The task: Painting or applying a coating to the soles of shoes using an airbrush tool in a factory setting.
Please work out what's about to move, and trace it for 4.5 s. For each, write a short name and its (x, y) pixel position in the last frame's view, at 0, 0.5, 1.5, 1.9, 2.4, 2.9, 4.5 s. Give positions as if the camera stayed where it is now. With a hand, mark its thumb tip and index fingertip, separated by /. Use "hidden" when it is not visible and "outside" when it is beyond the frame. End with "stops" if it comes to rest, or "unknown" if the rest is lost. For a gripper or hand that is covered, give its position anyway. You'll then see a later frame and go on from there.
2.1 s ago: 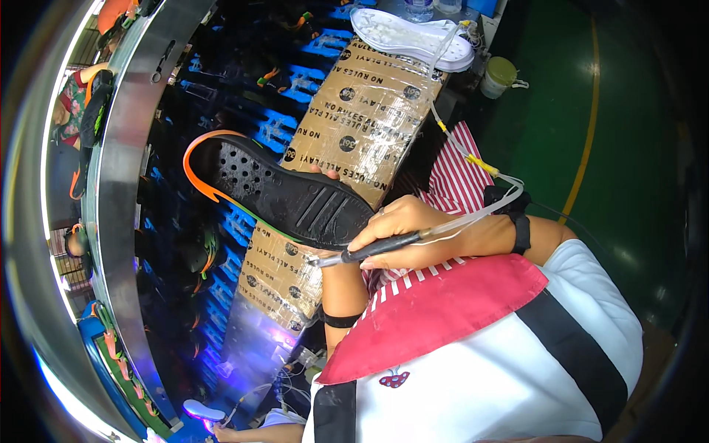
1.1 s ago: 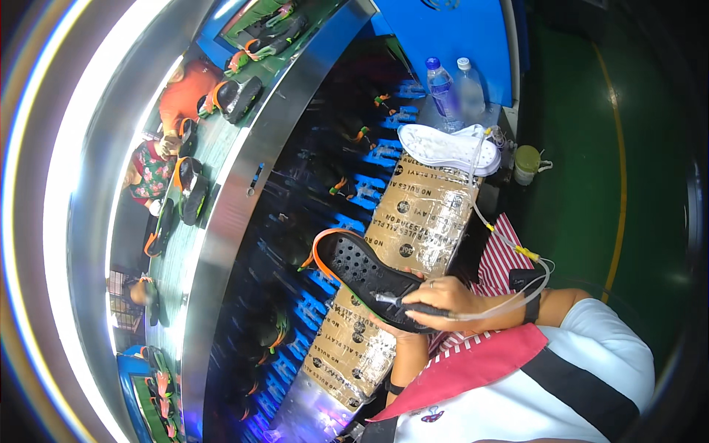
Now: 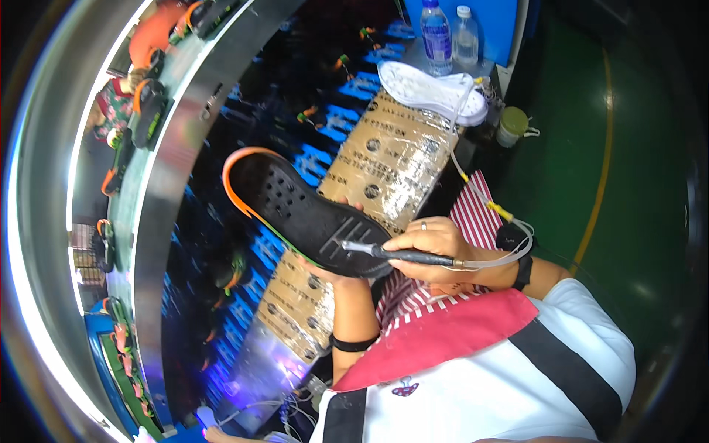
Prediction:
brush applicator with feed tube: (408, 256) (405, 274) (420, 283) (422, 264) (418, 273) (430, 293) (424, 283)
black sole with orange heel: (307, 215) (303, 221) (353, 215) (370, 208) (364, 195) (390, 218) (377, 261)
left hand: (298, 261)/(321, 203) (288, 260)/(313, 203) (315, 241)/(343, 212) (325, 234)/(356, 211) (306, 222)/(344, 197) (339, 220)/(370, 211) (349, 231)/(367, 237)
right hand: (398, 264)/(392, 248) (400, 290)/(387, 277) (415, 299)/(401, 290) (414, 278)/(402, 267) (417, 295)/(401, 286) (424, 309)/(409, 303) (425, 290)/(413, 287)

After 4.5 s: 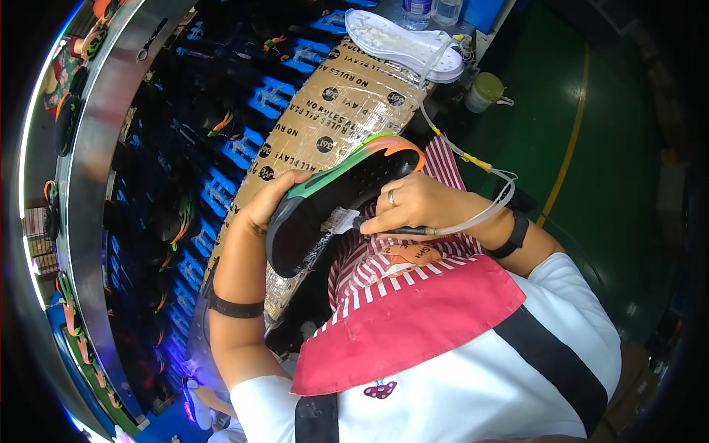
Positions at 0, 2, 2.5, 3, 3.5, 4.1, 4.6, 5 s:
brush applicator with feed tube: (388, 228) (421, 143) (423, 146) (448, 154) (447, 156) (438, 138) (475, 107) (472, 99)
black sole with orange heel: (332, 205) (308, 189) (134, 107) (82, 51) (88, 49) (92, 19) stops
left hand: (303, 170)/(322, 179) (278, 231)/(311, 198) (99, 220)/(138, 109) unknown
right hand: (389, 236)/(375, 233) (411, 150)/(406, 137) (416, 154)/(410, 142) (437, 158)/(430, 146) (433, 162)/(428, 150) (426, 145)/(420, 134) (467, 108)/(461, 100) (463, 101)/(457, 92)

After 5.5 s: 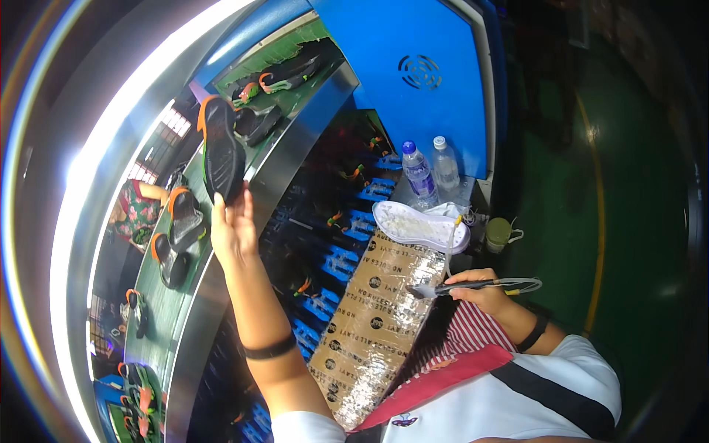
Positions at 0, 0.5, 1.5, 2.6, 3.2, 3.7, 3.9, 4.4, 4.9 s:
brush applicator with feed tube: (463, 286) (477, 226) hidden (402, 363) (371, 396) (378, 392) (381, 405) (394, 404) (394, 407)
black sole with orange heel: (222, 150) (395, 293) (405, 343) (354, 339) hidden hidden hidden (320, 347) (311, 346)
left hand: (215, 195)/(225, 186) (333, 365)/(342, 323) (364, 374)/(405, 354) (345, 368)/(363, 338) unknown
right hand: (453, 293)/(448, 284) (491, 221)/(473, 214) (436, 261)/(420, 259) (387, 369)/(381, 357) (365, 396)/(365, 387) (370, 397)/(368, 388) (376, 404)/(367, 396) (385, 415)/(374, 404) (391, 416)/(378, 408)

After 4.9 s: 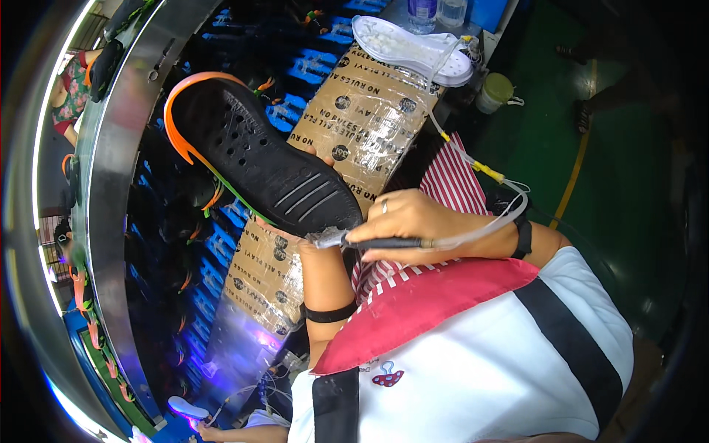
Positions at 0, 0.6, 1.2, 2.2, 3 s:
brush applicator with feed tube: (379, 243) (382, 218) (397, 193) (488, 134) (477, 160)
black sole with orange heel: (261, 158) (274, 166) (313, 151) (133, 1) (133, 1)
left hand: (254, 221)/(298, 151) (255, 219)/(276, 165) (277, 191)/(303, 156) outside (78, 84)/(93, 75)
right hand: (373, 259)/(356, 242) (375, 242)/(361, 220) (387, 203)/(377, 183) (477, 146)/(472, 126) (458, 172)/(450, 151)

